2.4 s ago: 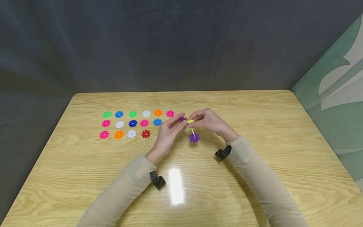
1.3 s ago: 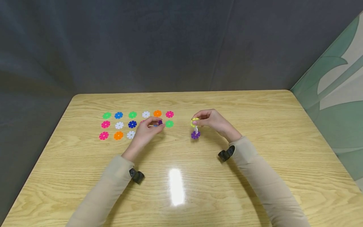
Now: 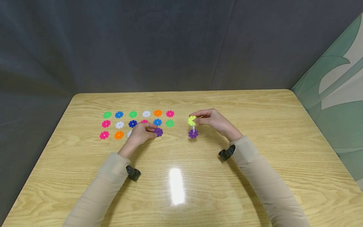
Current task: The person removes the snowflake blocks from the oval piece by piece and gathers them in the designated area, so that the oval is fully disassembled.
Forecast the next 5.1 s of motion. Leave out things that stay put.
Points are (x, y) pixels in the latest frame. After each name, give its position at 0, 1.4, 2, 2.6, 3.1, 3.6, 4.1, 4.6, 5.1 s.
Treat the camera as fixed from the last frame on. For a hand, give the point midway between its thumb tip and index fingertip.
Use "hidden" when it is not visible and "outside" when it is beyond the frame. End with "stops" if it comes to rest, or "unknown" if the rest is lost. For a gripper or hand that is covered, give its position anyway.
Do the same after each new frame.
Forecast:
yellow snowflake block: (192, 120) (185, 128) (176, 121) (177, 123) (176, 122) (176, 123) (176, 123) (174, 123) (168, 122)
white snowflake block: (193, 128) (189, 135) (183, 126) (184, 125) (184, 125) (184, 126) (184, 126) stops
purple snowflake block: (193, 134) (190, 139) (188, 129) (190, 126) (189, 126) (189, 127) (189, 127) (190, 126) (191, 124)
left hand: (161, 131) (188, 126) (181, 119) (182, 121) (181, 120) (181, 121) (180, 122) (180, 122) (173, 121)
right hand: (197, 119) (191, 124) (191, 128) (192, 126) (192, 126) (191, 127) (192, 126) (192, 126) (194, 124)

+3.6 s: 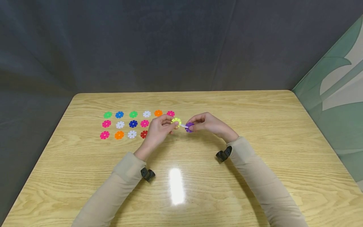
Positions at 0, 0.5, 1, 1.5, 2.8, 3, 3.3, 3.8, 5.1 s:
yellow snowflake block: (176, 123) (176, 123) (175, 123) (169, 122) (172, 134) stops
white snowflake block: (184, 127) (184, 126) (184, 125) (186, 124) (184, 124) (183, 126) (181, 126) (179, 121) (179, 125)
purple snowflake block: (189, 127) (190, 127) (190, 126) (192, 125) (190, 125) (187, 126) (187, 126) (187, 122) (196, 113)
left hand: (181, 122) (181, 122) (181, 123) (174, 121) (178, 123) (184, 122) (185, 124) (184, 120) (183, 123)
right hand: (192, 127) (192, 127) (193, 126) (194, 125) (192, 125) (190, 126) (190, 126) (189, 122) (202, 111)

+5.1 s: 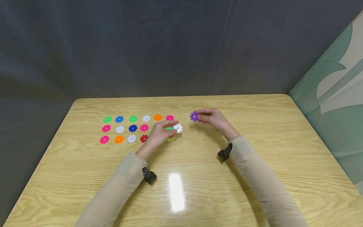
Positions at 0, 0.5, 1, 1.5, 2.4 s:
white snowflake block: (178, 128) (181, 131) (182, 134) (183, 135) hidden
purple snowflake block: (195, 116) (196, 117) (194, 120) (192, 123) hidden
left hand: (182, 126) (185, 130) (186, 133) (186, 134) unknown

